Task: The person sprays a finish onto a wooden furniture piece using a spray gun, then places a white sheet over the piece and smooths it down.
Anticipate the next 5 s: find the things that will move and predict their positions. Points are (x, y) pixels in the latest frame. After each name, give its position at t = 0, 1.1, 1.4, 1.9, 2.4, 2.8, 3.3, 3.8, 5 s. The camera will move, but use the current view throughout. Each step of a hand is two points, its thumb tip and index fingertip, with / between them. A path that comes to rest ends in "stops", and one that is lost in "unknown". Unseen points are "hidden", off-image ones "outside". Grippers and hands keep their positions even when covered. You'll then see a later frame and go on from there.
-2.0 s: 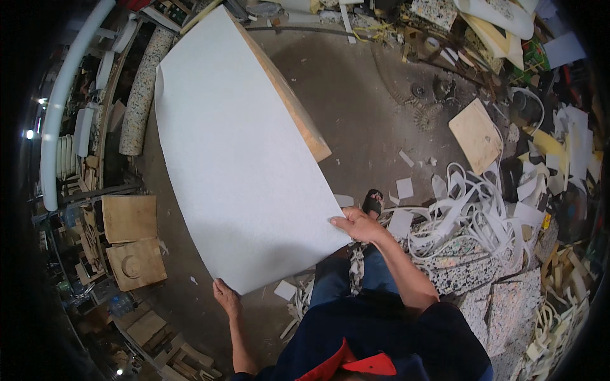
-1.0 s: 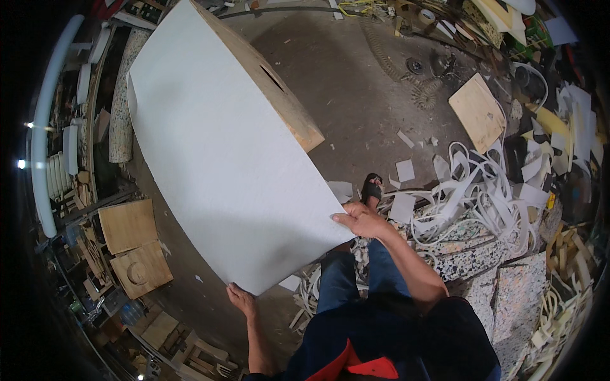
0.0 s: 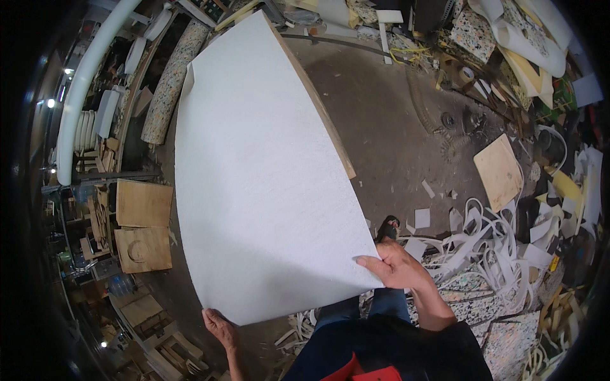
large white sheet: (262, 176) (266, 164) (268, 159) (266, 134) (247, 104) (244, 87) (244, 84) (238, 73) (241, 69)
left hand: (208, 308)/(217, 318) (241, 282)/(247, 289) (247, 279)/(252, 286) (266, 251)/(267, 255) (211, 178)/(201, 185) (200, 103)/(188, 105) (193, 89)/(192, 90) (195, 71)/(193, 72) (190, 86)/(190, 94)
right hand: (359, 261)/(357, 261) (353, 236)/(360, 242) (355, 229)/(359, 235) (357, 205)/(364, 205) (324, 62)/(325, 64) (286, 35)/(290, 40) (284, 34)/(287, 37) (292, 17)/(295, 20) (289, 44)/(295, 49)

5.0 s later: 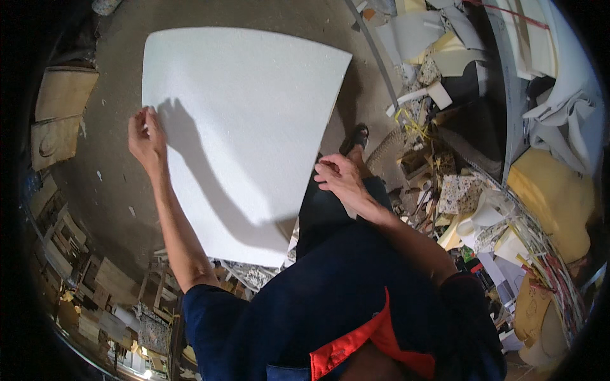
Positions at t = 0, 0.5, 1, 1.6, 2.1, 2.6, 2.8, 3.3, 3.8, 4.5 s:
large white sheet: (240, 138) (235, 141) (236, 139) (234, 137) (253, 150) (254, 147) (251, 147) (252, 150) (224, 155) (231, 176)
left hand: (150, 110)/(147, 110) (249, 187)/(241, 184) (306, 191)/(297, 184) (262, 171)/(257, 165) (275, 132)/(268, 92) (316, 102)/(326, 70) (321, 94)/(334, 65) (327, 82)/(339, 55) (281, 150)/(281, 122) (303, 161)/(308, 137)
right hand: (318, 167)/(319, 162) (319, 149)/(324, 142) (318, 139)/(321, 140) (305, 146)/(307, 150) (302, 151)/(301, 156) (304, 146)/(306, 152) (305, 147)/(307, 154) (297, 164)/(298, 165) (288, 192)/(293, 196) (296, 189)/(299, 189)

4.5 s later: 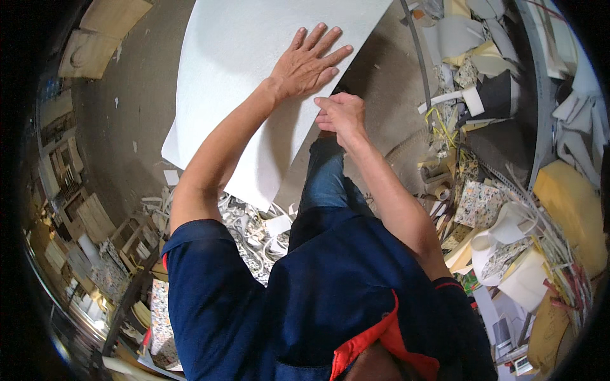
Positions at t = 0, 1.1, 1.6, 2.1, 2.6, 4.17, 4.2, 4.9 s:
large white sheet: (250, 81) (268, 54) (269, 43) (234, 68) (238, 75) (238, 47) (240, 45) (245, 35)
left hand: (334, 69)/(346, 47) (315, 157)/(271, 139) (316, 149)/(275, 133) (263, 69)/(234, 70) (173, 68)/(180, 85) outside/(184, 11) outside/(184, 11) outside/(202, 0)
right hand: (317, 100)/(320, 106) (268, 128)/(265, 87) (340, 10)/outside (285, 26)/outside (287, 25)/outside (270, 42)/(260, 6) (269, 41)/(260, 6) (242, 6)/outside

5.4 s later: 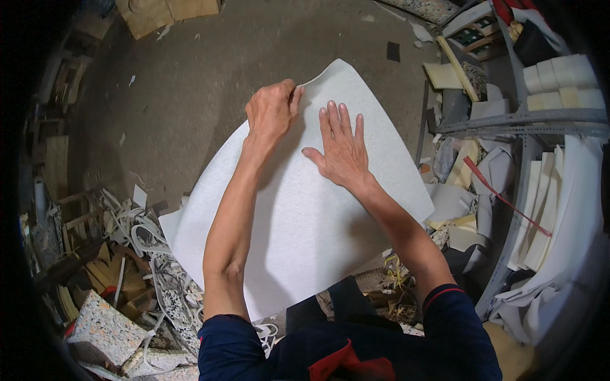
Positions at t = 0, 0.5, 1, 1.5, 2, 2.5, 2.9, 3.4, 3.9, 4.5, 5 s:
large white sheet: (300, 190) (303, 190) (305, 191) (266, 215) (258, 231) (229, 243) (226, 274) (236, 262) (222, 281) (230, 279) (242, 267)
left hand: (301, 90)/(289, 100) (288, 92)/(279, 102) (275, 102)/(263, 117) (202, 159)/(198, 169) (203, 168)/(199, 176) (165, 194)/(166, 195) (136, 235)/(141, 229) (251, 338)/(259, 334) (298, 321)/(306, 313) (286, 327)/(296, 320) (232, 331)/(235, 323)
right hand: (305, 150)/(325, 112) (304, 151)/(322, 113) (321, 88)/(345, 61) unknown

